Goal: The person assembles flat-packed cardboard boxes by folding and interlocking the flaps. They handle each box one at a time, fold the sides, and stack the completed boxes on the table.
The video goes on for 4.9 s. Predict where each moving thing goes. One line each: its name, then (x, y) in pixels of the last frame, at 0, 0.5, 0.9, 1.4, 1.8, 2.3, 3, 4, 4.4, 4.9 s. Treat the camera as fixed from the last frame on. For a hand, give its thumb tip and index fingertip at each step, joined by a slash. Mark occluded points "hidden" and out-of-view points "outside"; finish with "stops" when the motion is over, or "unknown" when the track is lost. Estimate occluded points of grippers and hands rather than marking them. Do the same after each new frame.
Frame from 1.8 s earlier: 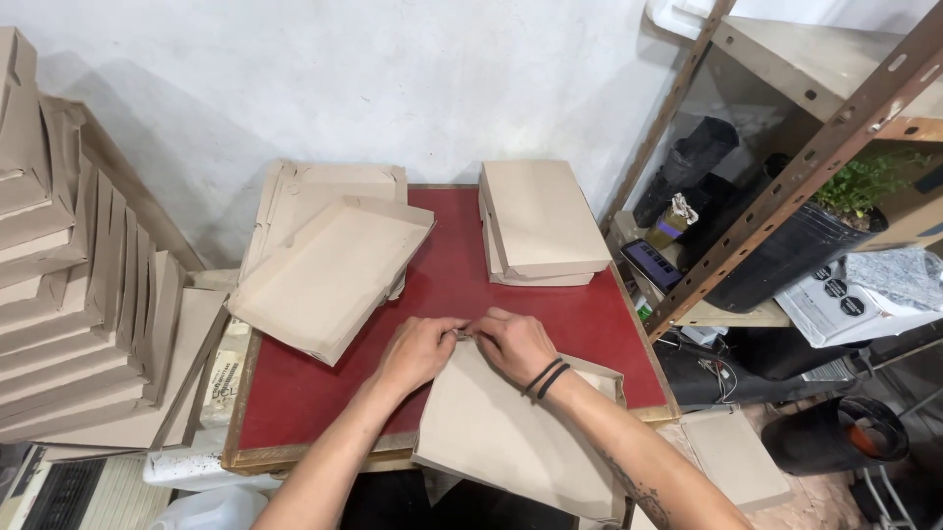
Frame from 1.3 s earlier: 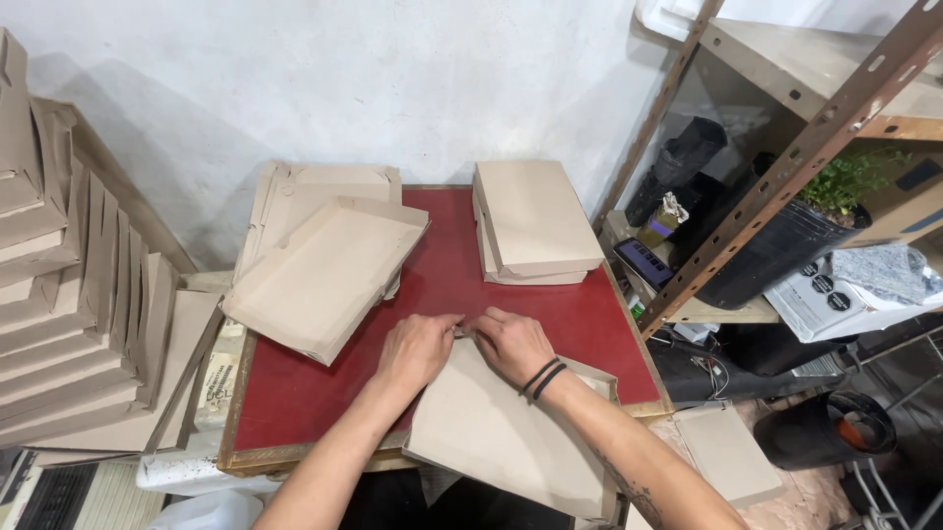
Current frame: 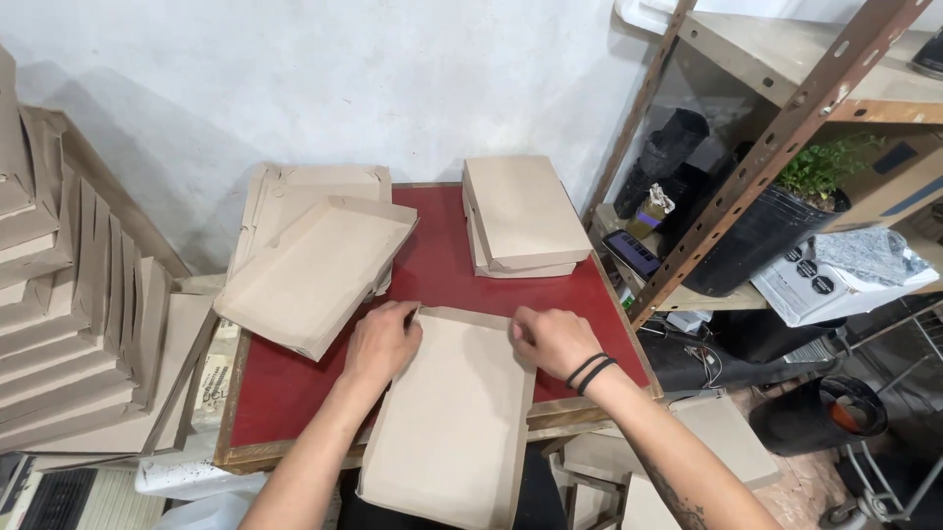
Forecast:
brown cardboard box tray: (451, 415) (452, 432) (476, 433) (458, 410) (463, 383) (500, 422) (502, 423) (472, 428) stops
left hand: (413, 323)/(417, 306) (442, 323)/(448, 318) (446, 319)/(447, 325) (425, 341)/(420, 315) (406, 344)/(396, 297) (450, 351)/(445, 310) (438, 326)/(438, 311) (429, 328)/(436, 311) (428, 326)/(439, 314) (416, 343)/(430, 326)
right hand: (523, 342)/(525, 336) (466, 321)/(462, 318) (468, 327)/(465, 328) (503, 319)/(507, 308) (550, 342)/(549, 340) (467, 325)/(457, 315) (479, 320)/(477, 319) (474, 315)/(462, 302) (468, 323)/(459, 317) (484, 316)/(479, 309)

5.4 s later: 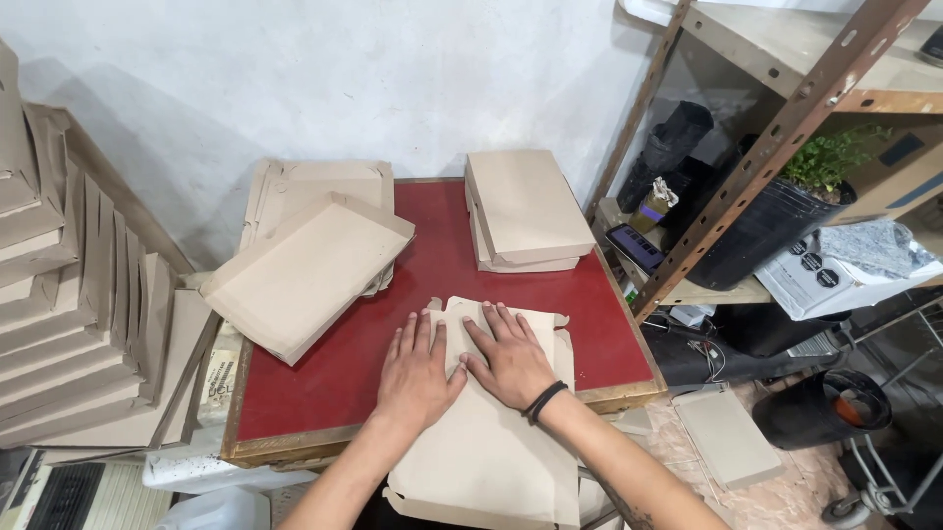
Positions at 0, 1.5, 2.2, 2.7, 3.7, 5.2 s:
brown cardboard box tray: (486, 423) (481, 373) (444, 455) stops
brown cardboard box tray: (308, 275) (312, 271) (423, 310) (473, 383) (482, 401) (503, 384)
left hand: (460, 367)/(440, 327) (327, 345)/(317, 312) (409, 409)/(429, 370) (531, 472)/(527, 427) (458, 301)/(465, 297) (425, 336)/(428, 302)
right hand: (466, 357)/(465, 323) (483, 353)/(479, 328) (538, 256)/(522, 243) (522, 306)/(495, 290) (480, 308)/(478, 308) (487, 307)/(481, 292)

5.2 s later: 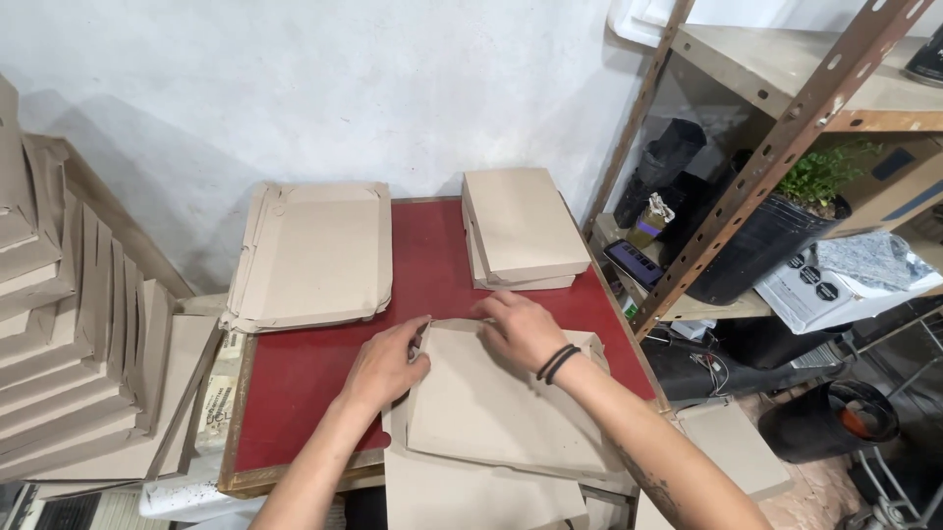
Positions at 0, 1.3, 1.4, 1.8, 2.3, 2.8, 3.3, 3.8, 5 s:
brown cardboard box tray: (501, 405) (496, 429) (496, 430) (507, 421) (513, 431) (501, 436) (487, 444) (474, 447) (502, 388)
left hand: (422, 357)/(425, 322) (438, 330)/(433, 332) (435, 330)/(432, 333) (425, 345)/(420, 327) (437, 357)/(433, 332) (431, 348)/(432, 330) (432, 343)/(436, 334) (426, 337)/(427, 333) (422, 354)/(424, 329)
right hand: (484, 326)/(478, 311) (462, 343)/(457, 340) (464, 342)/(459, 339) (498, 318)/(489, 314) (556, 332)/(561, 332) (475, 331)/(463, 321) (461, 336)/(456, 336) (470, 339)/(459, 336) (555, 341)/(558, 316)

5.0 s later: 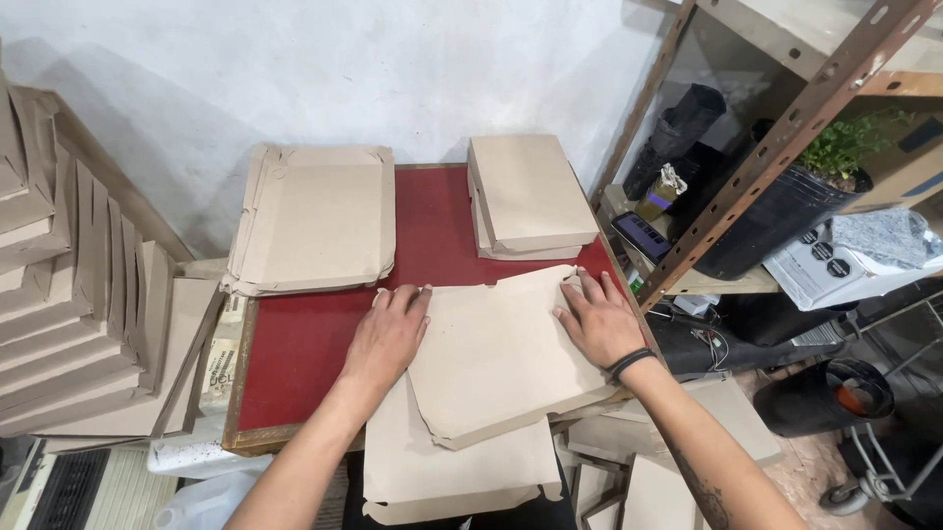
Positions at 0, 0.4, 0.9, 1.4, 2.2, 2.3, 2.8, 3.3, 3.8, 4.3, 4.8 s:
brown cardboard box tray: (457, 474) (457, 474) (457, 474) (457, 474) (472, 417) (472, 410) (476, 402) (477, 401) hidden hidden hidden
brown cardboard box tray: (504, 356) (504, 350) (512, 356) (510, 361) (475, 391) (474, 387) (467, 382) (468, 378) (476, 381) (472, 381) (418, 308)
left hand: (424, 321)/(427, 296) (470, 378)/(449, 331) (485, 394)/(455, 336) (449, 344)/(436, 308) (423, 302)/(409, 273) (423, 309)/(402, 276) (407, 328)/(395, 287) (402, 329)/(392, 295) (411, 326)/(388, 280) (397, 327)/(376, 275) (313, 302)/(327, 279)
right hand: (559, 312)/(563, 287) (559, 312)/(568, 286) (579, 332)/(583, 307) (549, 429)/(533, 391) (571, 359)/(537, 359) (568, 358)/(536, 360) (552, 343)/(520, 353) (526, 347)/(510, 333) (526, 345)/(502, 327) (543, 339)/(567, 287) (490, 327)/(483, 298)

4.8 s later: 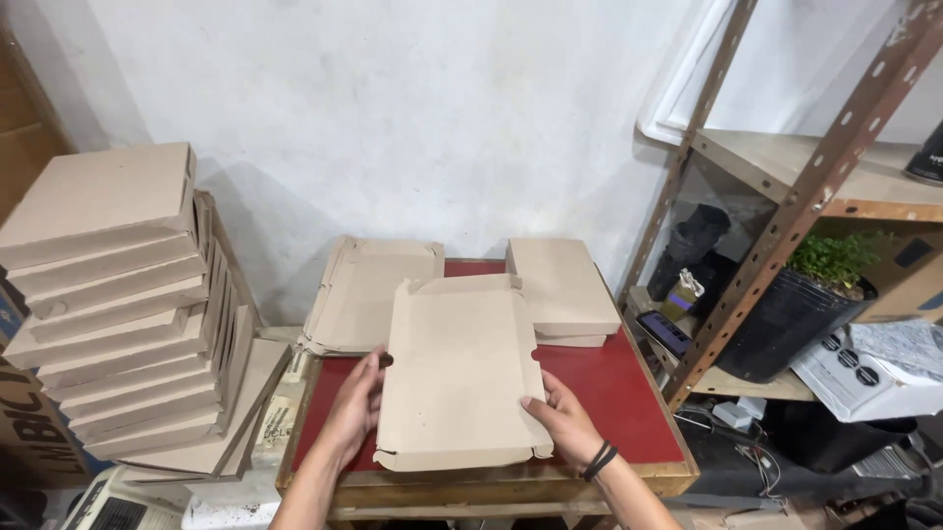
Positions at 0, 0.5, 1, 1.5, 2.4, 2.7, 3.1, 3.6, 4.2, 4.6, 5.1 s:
brown cardboard box tray: (460, 371) (374, 277) (359, 268) (395, 260) stops
brown cardboard box lid: (563, 286) (563, 286) (563, 286) (563, 286) (546, 301) (526, 329) (493, 334) (488, 308) (498, 307) (493, 307) (475, 308)
brown cardboard box tray: hidden hidden hidden hidden hidden hidden hidden hidden hidden (514, 316) (530, 342)
left hand: (374, 358)/(385, 344) (335, 351)/(334, 332) (334, 332)/(307, 317) (369, 328)/(360, 310) (520, 349)/(499, 325) (506, 372)/(489, 359) (482, 392)/(472, 373) (505, 376)/(502, 344) (516, 393)/(504, 347) (510, 381)/(494, 345) (476, 365)/(461, 338)
right hand: (522, 398)/(516, 372) (445, 319)/(457, 303) (432, 332)/(435, 320) (492, 358)/(487, 353) (593, 343)/(595, 335) (581, 365)/(591, 350) (525, 387)/(529, 366) (508, 379)/(505, 358) (506, 386)/(509, 364) (516, 382)/(525, 369) (575, 385)/(580, 380)

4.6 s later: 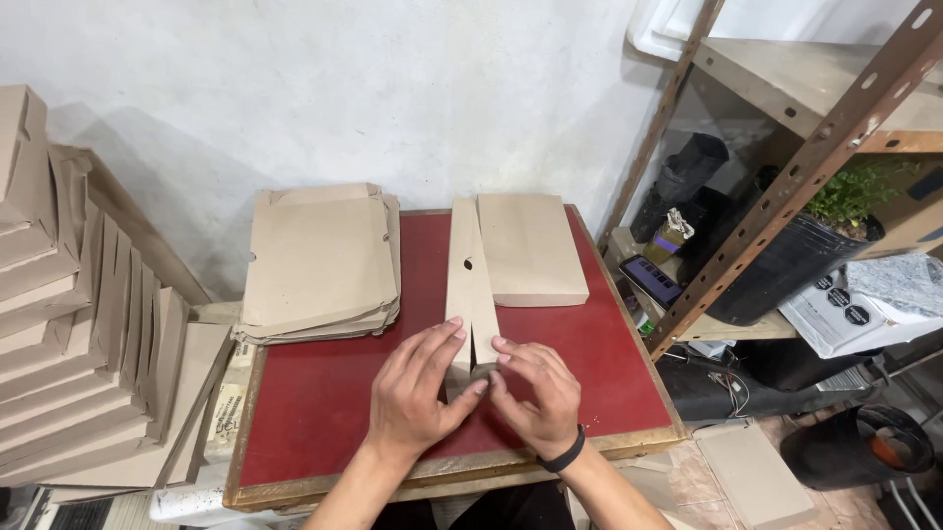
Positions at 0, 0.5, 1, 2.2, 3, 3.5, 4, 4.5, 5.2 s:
brown cardboard box lid: (458, 287) (438, 284) (342, 282) (323, 270) stops
brown cardboard box tray: (485, 294) (506, 315) (509, 312) (496, 372) (536, 419) (498, 450) (507, 453) (512, 450) (501, 451)
left hand: (484, 376)/(463, 335) (444, 351)/(423, 324) (269, 315)/(241, 302) (399, 348)/(395, 334) (451, 359)/(457, 342) (452, 342)/(455, 337) (453, 344)/(455, 342) (444, 351)/(449, 330) (457, 419)/(463, 355)
right hand: (491, 370)/(501, 359) (557, 359)/(563, 354) (580, 361)/(594, 370) (584, 390)/(574, 359) (576, 360)/(565, 341) (483, 347)/(474, 341) (480, 353)/(478, 352) (484, 351)/(484, 350) (530, 349)/(537, 342)

